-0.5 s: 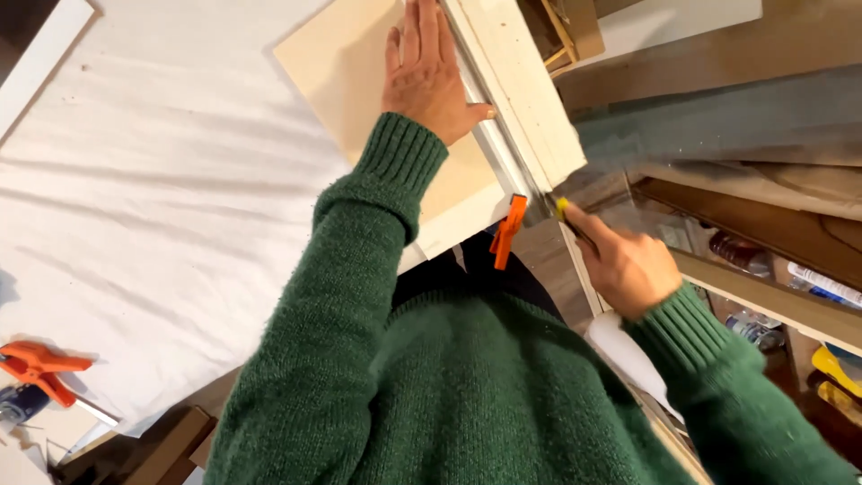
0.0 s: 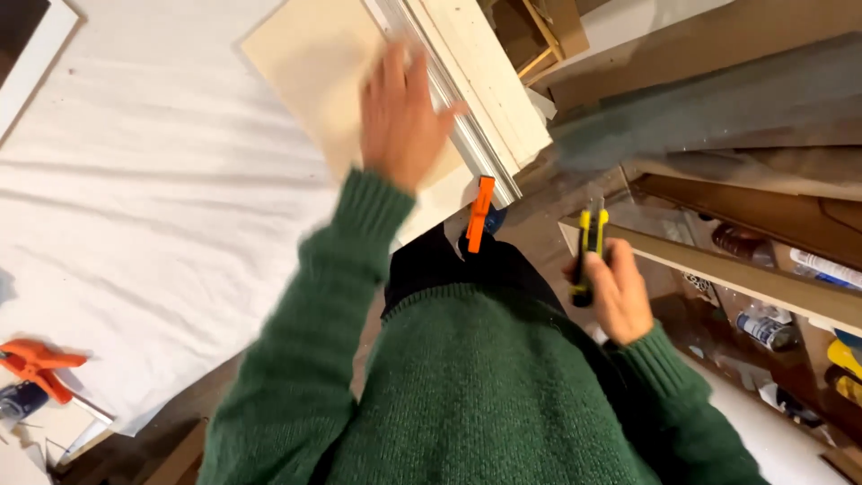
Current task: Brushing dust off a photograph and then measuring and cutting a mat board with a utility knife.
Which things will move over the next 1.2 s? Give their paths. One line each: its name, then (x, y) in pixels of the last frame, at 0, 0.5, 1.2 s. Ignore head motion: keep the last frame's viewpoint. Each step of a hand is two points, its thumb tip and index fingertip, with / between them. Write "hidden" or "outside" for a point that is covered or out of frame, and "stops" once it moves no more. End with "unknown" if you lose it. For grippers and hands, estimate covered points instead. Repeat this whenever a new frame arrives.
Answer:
yellow and black utility knife: (589, 248) (272, 251) (195, 273)
orange spring clamp: (480, 213) (480, 213) (499, 243)
left hand: (465, 110)/(417, 48) (286, 252)/(270, 244) (207, 278)/(168, 266)
right hand: (594, 257)/(588, 253) (457, 265)/(460, 243) (487, 259)/(490, 273)

